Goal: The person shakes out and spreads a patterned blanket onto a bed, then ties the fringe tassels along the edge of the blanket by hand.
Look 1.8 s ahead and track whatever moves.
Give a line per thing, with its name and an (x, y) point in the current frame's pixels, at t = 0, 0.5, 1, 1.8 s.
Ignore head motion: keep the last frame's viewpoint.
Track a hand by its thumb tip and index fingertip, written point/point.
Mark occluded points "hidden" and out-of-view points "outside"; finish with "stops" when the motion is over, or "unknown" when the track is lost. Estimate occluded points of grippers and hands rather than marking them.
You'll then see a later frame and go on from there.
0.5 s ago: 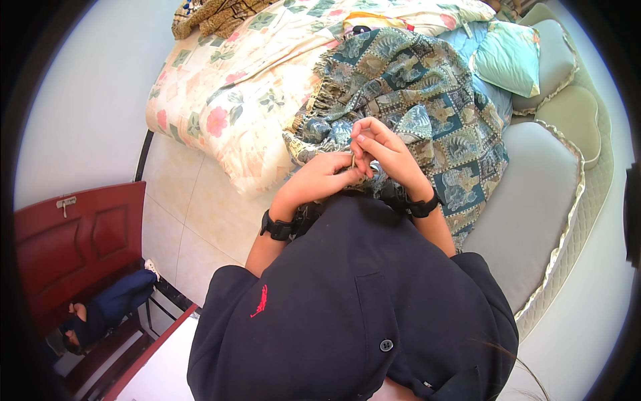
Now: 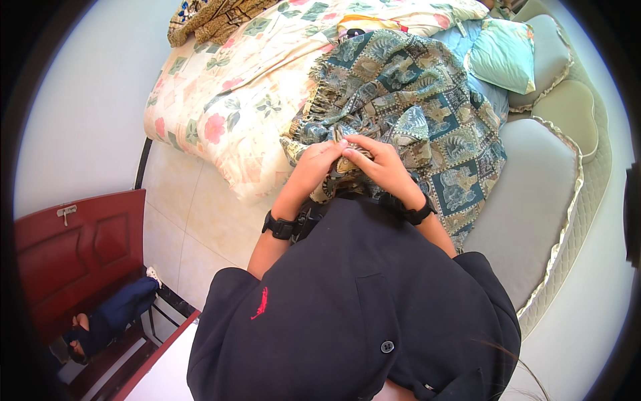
left hand: (342, 138)/(341, 157) (345, 138)/(346, 132) (346, 135)/(348, 129) (337, 137)/(339, 132)
right hand: (347, 148)/(344, 136) (361, 135)/(359, 128) (353, 141)/(344, 141) (352, 130)/(346, 131)

